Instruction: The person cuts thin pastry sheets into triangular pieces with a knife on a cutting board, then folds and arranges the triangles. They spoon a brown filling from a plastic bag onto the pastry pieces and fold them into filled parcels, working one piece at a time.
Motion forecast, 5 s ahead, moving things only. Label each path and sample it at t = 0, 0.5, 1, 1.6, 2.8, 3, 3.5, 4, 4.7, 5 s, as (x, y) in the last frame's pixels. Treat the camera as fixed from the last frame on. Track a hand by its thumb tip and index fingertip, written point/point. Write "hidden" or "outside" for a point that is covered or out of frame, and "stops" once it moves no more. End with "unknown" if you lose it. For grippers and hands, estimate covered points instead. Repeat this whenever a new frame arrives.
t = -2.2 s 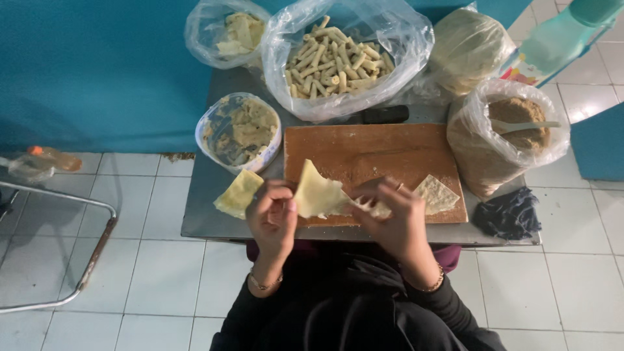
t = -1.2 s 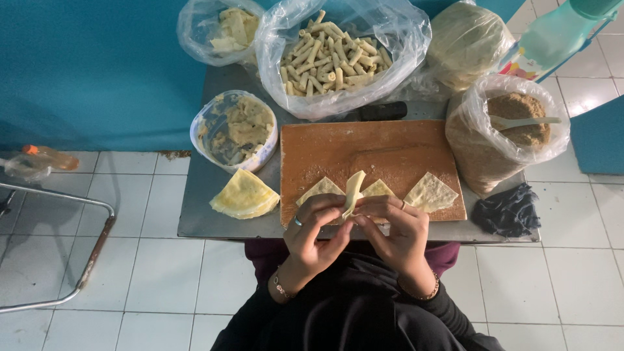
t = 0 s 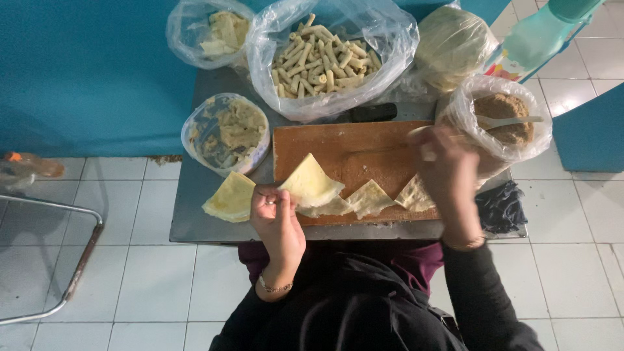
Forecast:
small stack of yellow pastry triangles: (310, 183) (333, 181) (339, 190) (325, 187) (238, 194) (237, 198) stops
thin pale pastry triangle: (421, 139) (391, 154) stops
thin pale pastry triangle: hidden hidden hidden (357, 175) (329, 157) stops
left hand: (286, 193)/(280, 193) (321, 203)/(320, 202) (348, 213)/(332, 188) (321, 199)/(302, 189) (223, 196)/(217, 189) (224, 202)/(217, 196) (235, 200)/(225, 194) (262, 210)/(260, 206) (327, 224)/(323, 209) (327, 223)/(324, 202)
right hand: (426, 139)/(421, 137) (334, 213)/(340, 191) (349, 200)/(346, 193) (378, 168)/(372, 168) (334, 177)/(334, 156) (328, 178)/(328, 158) (266, 145)/(239, 138) (280, 153)/(253, 134) (331, 221)/(315, 196) (345, 208)/(326, 186)

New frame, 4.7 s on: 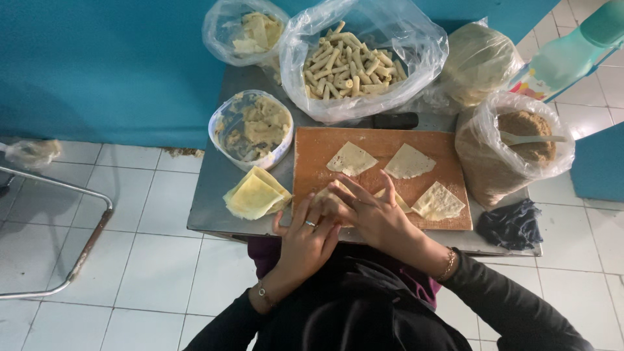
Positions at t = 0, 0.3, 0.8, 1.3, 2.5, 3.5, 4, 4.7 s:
left hand: (337, 226)/(334, 211) (337, 225)/(336, 204) (337, 225)/(335, 213) (361, 233)/(360, 209) (381, 236)/(380, 213) (431, 241)/(432, 208) (432, 240)/(436, 206) (435, 241)/(438, 209)
right hand: (341, 224)/(328, 198) (356, 212)/(340, 188) (337, 224)/(335, 192) (418, 213)/(411, 182) (387, 227)/(383, 206) (449, 216)/(438, 188) (439, 225)/(429, 196) (467, 196)/(457, 164)

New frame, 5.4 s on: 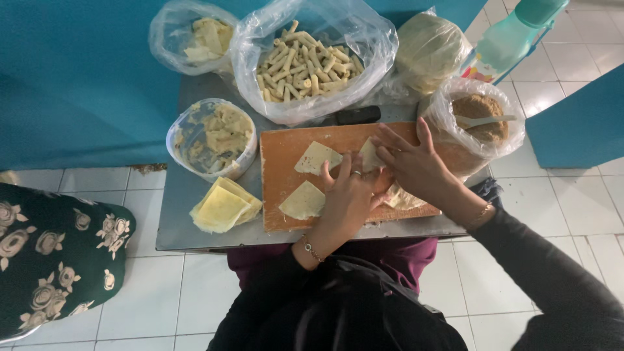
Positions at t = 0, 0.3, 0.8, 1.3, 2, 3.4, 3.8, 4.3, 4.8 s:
left hand: (387, 197)/(378, 168) (387, 195)/(379, 168) (392, 197)/(384, 168) (393, 195)/(384, 178) (393, 192)/(381, 180) (393, 196)/(384, 167) (391, 196)/(383, 169) (347, 184)/(337, 167) (338, 183)/(331, 163)
right hand: (395, 167)/(382, 152) (395, 169)/(376, 145) (398, 166)/(382, 143) (265, 151)/(241, 145) (252, 149)/(234, 142) (407, 161)/(389, 147) (397, 168)/(378, 150) (352, 158)/(338, 123) (348, 161)/(328, 140)

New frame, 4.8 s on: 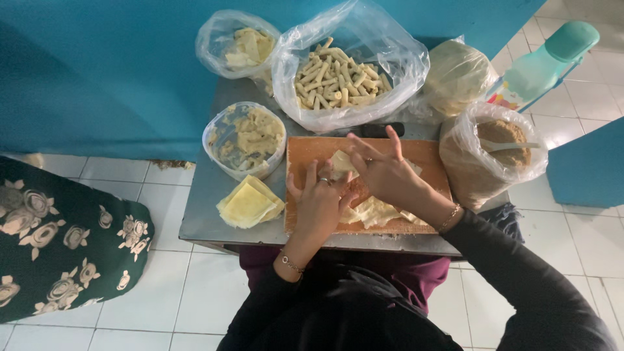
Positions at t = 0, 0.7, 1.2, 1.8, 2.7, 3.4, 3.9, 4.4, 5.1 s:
white plastic spoon: (510, 145) (510, 145) (510, 145) (510, 145) (510, 145) (502, 147) (493, 131) (502, 134) (400, 201)
left hand: (354, 193)/(349, 173) (354, 194)/(346, 175) (351, 193)/(351, 177) (350, 192)/(349, 178) (339, 208)/(342, 195) (316, 233)/(315, 232) (316, 231)/(315, 230) (316, 232)/(313, 233) (351, 227)/(355, 216)
right hand: (366, 173)/(349, 151) (358, 180)/(342, 156) (381, 176)/(355, 158) (370, 183)/(360, 174) (401, 146)/(397, 139) (526, 147)/(535, 154) (498, 130)/(509, 130) (518, 130)/(518, 128) (431, 195)/(424, 191)

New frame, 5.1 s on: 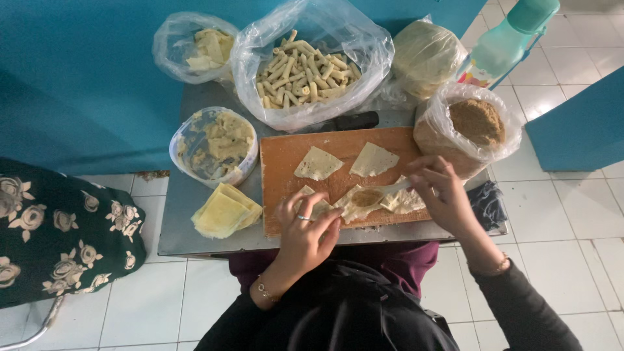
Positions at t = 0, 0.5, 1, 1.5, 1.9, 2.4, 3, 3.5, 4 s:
white plastic spoon: (384, 191) (374, 193) (379, 192) (362, 189) (328, 198) (328, 193) (363, 182) (428, 187) (426, 190)
left hand: (337, 223)/(340, 211) (346, 217)/(352, 197) (346, 223)/(354, 204) (317, 223)/(329, 207) (293, 228)/(308, 206) (292, 228)/(308, 204) (307, 218)/(307, 209) (379, 212)/(398, 205) (395, 197)/(419, 189)
right hand: (415, 181)/(408, 177) (402, 187)/(397, 183) (406, 188)/(404, 183) (388, 184)/(387, 182) (348, 191)/(348, 188) (347, 188)/(347, 186) (394, 178)/(394, 178) (460, 188)/(452, 185) (455, 190)/(446, 184)

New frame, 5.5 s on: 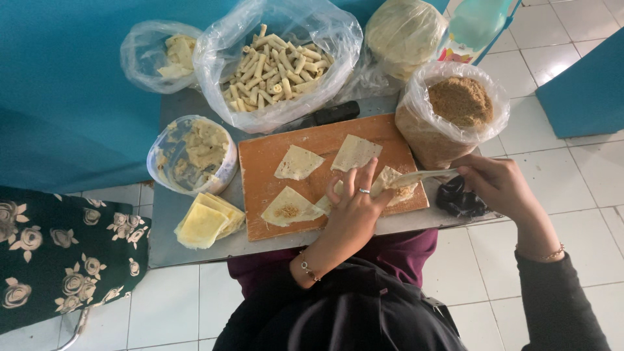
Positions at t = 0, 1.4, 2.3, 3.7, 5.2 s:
white plastic spoon: (425, 175) (483, 98) (326, 145) (341, 133) (370, 128)
left hand: (374, 205)/(389, 195) (374, 178)/(371, 174) (292, 187)/(304, 165) (297, 185)/(315, 157) (343, 174)/(354, 149)
right hand: (463, 169)/(453, 164) (526, 88)/(519, 99) (347, 128)/(348, 133) (367, 115)/(364, 114) (384, 106)/(387, 109)

